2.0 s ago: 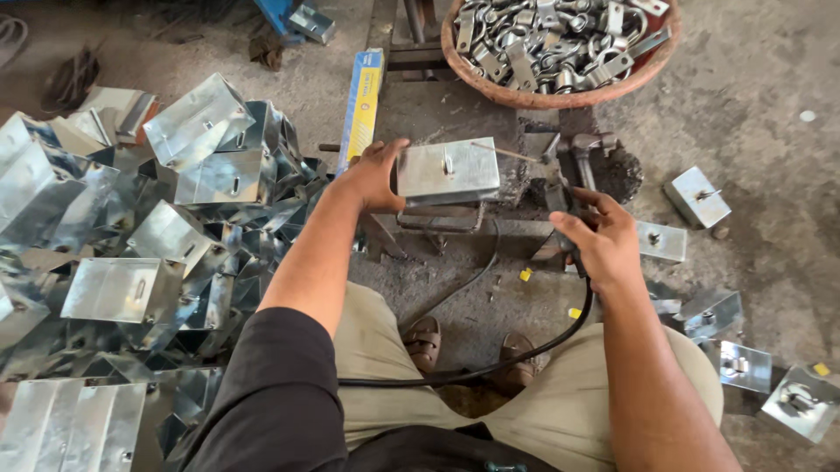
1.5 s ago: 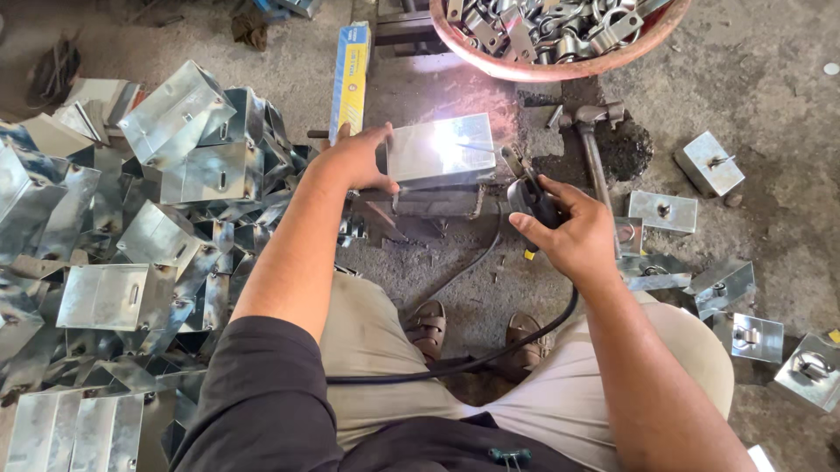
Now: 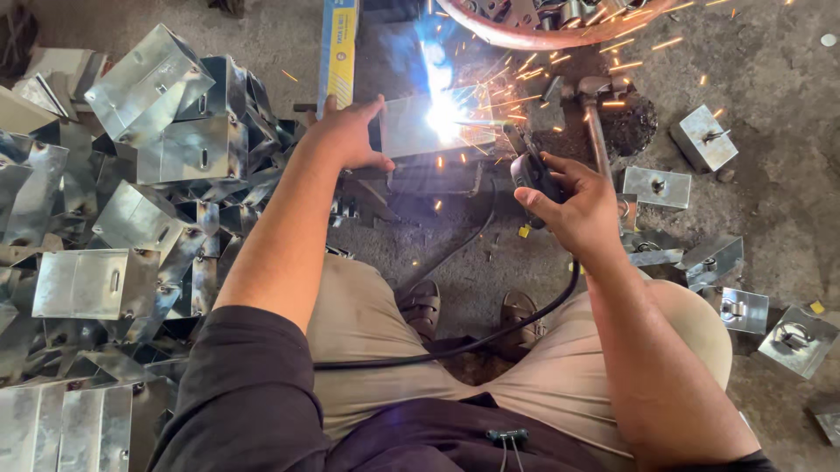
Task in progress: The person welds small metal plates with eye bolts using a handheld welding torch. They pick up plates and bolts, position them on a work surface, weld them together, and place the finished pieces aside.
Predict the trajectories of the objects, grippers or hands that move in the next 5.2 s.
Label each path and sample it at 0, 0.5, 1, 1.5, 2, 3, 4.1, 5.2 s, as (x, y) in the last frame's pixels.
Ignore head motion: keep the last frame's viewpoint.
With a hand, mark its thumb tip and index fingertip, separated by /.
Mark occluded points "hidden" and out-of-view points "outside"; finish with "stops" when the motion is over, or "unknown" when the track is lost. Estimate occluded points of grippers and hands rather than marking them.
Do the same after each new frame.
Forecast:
welding electrode holder with cable: (533, 173) (533, 179) (429, 219) (433, 214) (435, 205) (486, 177) (789, 421) hidden
metal box with ring latch: (437, 125) (424, 137) (424, 137) (424, 137) (424, 137) (424, 137) (447, 155) (673, 215)
left hand: (386, 173)/(375, 97) (496, 282)/(493, 239) (466, 266)/(503, 234) (456, 167)/(490, 188) (466, 154)/(499, 177) (513, 266)/(507, 254) (469, 184)/(513, 110) (412, 152)/(387, 111)
right hand: (522, 194)/(541, 160) (546, 214)/(548, 150) (436, 257)/(433, 213) (440, 241)/(442, 197) (439, 235)/(444, 190) (493, 220)/(510, 159) (797, 404)/(751, 392) outside

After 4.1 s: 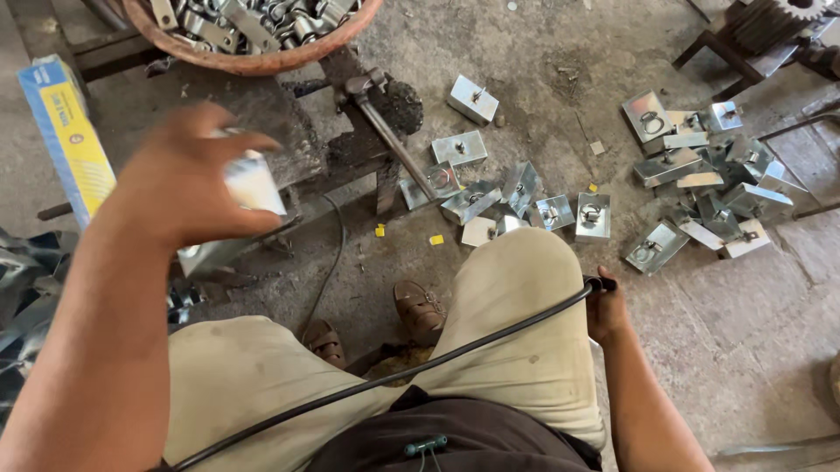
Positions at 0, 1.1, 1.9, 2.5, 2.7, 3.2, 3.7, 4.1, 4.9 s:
metal box with ring latch: (239, 203) (467, 174) stops
slotted sheet-metal box: hidden hidden outside outside outside (185, 205) (206, 210) stops
left hand: (269, 224)/(274, 140) (187, 218)/(136, 185) outside outside outside (242, 199)/(229, 209) (301, 75)/(276, 71) (328, 12)/(293, 11) (235, 87)/(249, 100)
right hand: (600, 270)/(574, 278) (629, 153)/(624, 171) (331, 193)/(333, 181) (334, 212)/(334, 196) (332, 219)/(332, 199) (325, 226)/(330, 209) (310, 254)/(304, 234) (318, 248)/(312, 235) (315, 178)/(352, 109)

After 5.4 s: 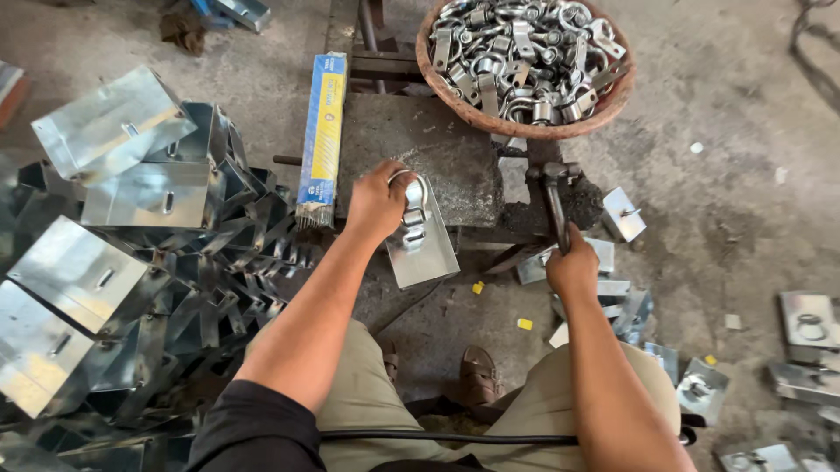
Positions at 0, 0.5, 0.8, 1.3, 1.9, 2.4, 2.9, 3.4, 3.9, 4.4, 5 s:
welding electrode holder with cable: hidden hidden hidden hidden hidden hidden hidden (659, 442) (715, 286) (494, 241) (482, 245)
slotted sheet-metal box: (420, 243) (408, 236) (415, 242) (423, 235) (426, 229) (412, 177) (401, 188) (415, 186) (410, 186) (405, 180) (405, 178)
steel ring latch bolt: (413, 210) (405, 207) (414, 213) (413, 208) (418, 209) (407, 147) (404, 180) (416, 177) (410, 170) stops
metal-handled hammer: (556, 210) (518, 196) (704, 310) (489, 234) (448, 260) (539, 212) (544, 223) stops
left hand: (411, 172)/(407, 172) (406, 174)/(400, 169) (417, 184)/(412, 183) (415, 180)/(411, 176) (407, 190)/(396, 176) (401, 189)/(394, 185) (409, 185)/(405, 167) (412, 170)/(412, 165) (408, 168)/(398, 160) (395, 165)/(395, 160) (396, 162)/(395, 159)
right hand: (551, 251)/(572, 223) (529, 242)/(545, 221) (783, 331)/(732, 304) (513, 297)/(529, 271) (483, 296)/(494, 273) (559, 253)/(565, 226) (575, 263)/(588, 244) (653, 417)/(638, 418) (752, 295)/(705, 276) (478, 265)/(510, 229) (468, 268)/(494, 236)

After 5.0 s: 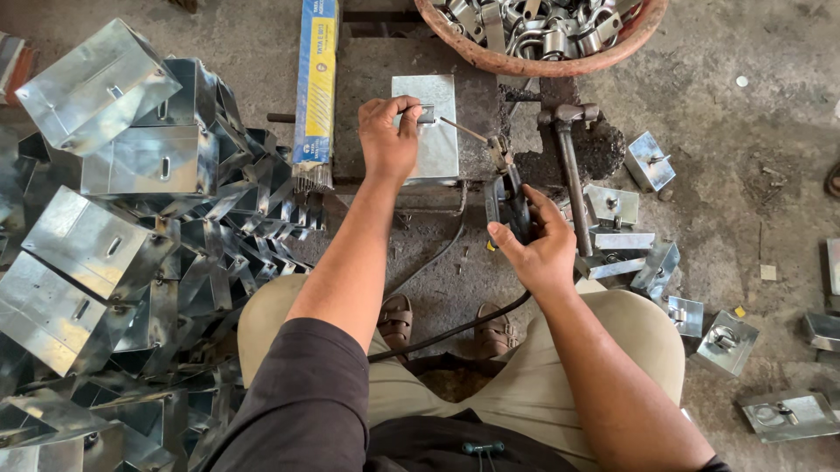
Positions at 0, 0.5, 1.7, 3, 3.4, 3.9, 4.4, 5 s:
welding electrode holder with cable: (509, 199) (505, 201) (499, 204) (592, 187) (601, 181) (602, 180) (534, 197) (525, 204)
slotted sheet-metal box: (427, 127) (428, 127) (429, 131) (416, 119) (436, 138) (440, 116) (433, 153) (440, 147)
steel ring latch bolt: (427, 115) (428, 120) hidden (400, 107) (427, 157) (428, 137) (432, 148) hidden
left hand: (418, 110)/(416, 106) (415, 111)/(416, 106) (414, 112)/(416, 107) (414, 157)/(380, 137) (377, 187)/(461, 188) (387, 169)/(421, 148) (374, 191)/(367, 122) (380, 185)/(374, 122)
right hand: (493, 225)/(523, 190) (489, 228)/(521, 190) (484, 231)/(517, 191) (605, 203)/(597, 173) (609, 195)/(603, 173) (606, 202)/(603, 171) (524, 229)/(549, 195) (513, 230)/(534, 199)

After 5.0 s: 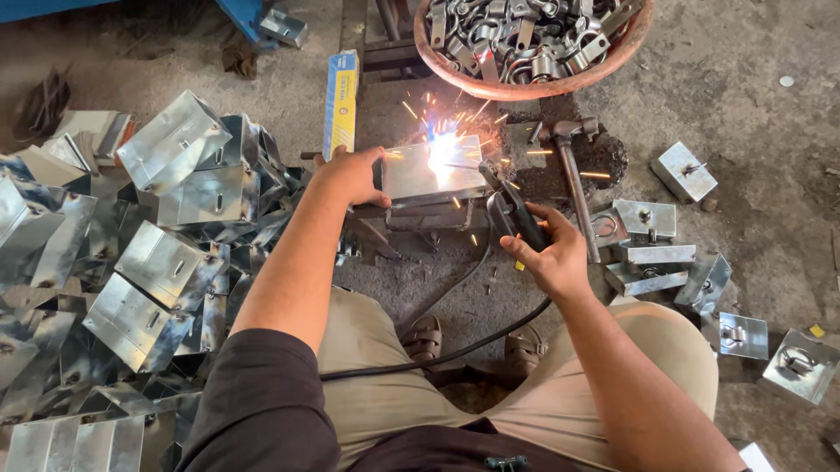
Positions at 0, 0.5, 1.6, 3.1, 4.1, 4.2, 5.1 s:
welding electrode holder with cable: (514, 216) (516, 215) (562, 187) (417, 231) (420, 234) (423, 234) (839, 358)
left hand: (387, 209)/(381, 155) (388, 208)/(383, 148) (453, 232)/(441, 205) (523, 312)/(528, 281) (522, 308)/(526, 279) (520, 308)/(526, 280) (426, 195)/(391, 123)
right hand: (503, 241)/(526, 211) (509, 237)/(527, 208) (566, 214)/(555, 189) (416, 262)/(419, 236) (419, 267)/(420, 241) (422, 266)/(424, 240) outside/(830, 322)

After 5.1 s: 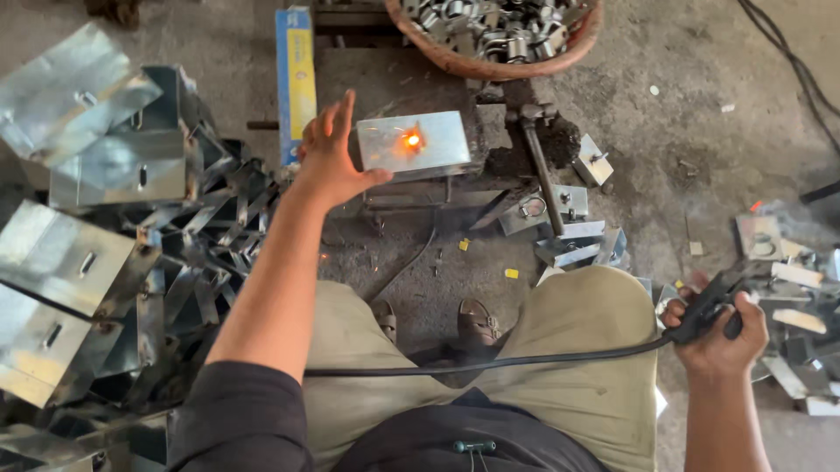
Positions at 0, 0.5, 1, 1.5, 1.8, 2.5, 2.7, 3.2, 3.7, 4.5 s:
welding electrode holder with cable: (709, 304) (618, 336) (655, 335) stops
slotted sheet-metal box: (412, 144) (417, 138) (756, 260) (698, 352) (649, 361) hidden hidden hidden hidden hidden
slotted sheet-metal box: (72, 94) (72, 94) (72, 94) (72, 94) (72, 94) (72, 94) (72, 94) (72, 94) (7, 59) (459, 152)
steel ring latch bolt: (411, 139) (429, 136) (794, 257) hidden hidden hidden hidden hidden hidden hidden
left hand: (385, 179)/(352, 99) (403, 164)/(410, 72) (727, 256)/(766, 150) (671, 280)/(670, 227) (558, 227)/(551, 200) (268, 170)/(250, 145) (129, 128)/(88, 109) (50, 162)/outside (62, 93)/(30, 85) (378, 165)/(378, 165)
right hand: (744, 298)/(695, 281) (632, 340)/(626, 348) (795, 364)/(835, 275) (711, 360)/outside (640, 355)/(713, 367) (619, 332)/(637, 336) unknown

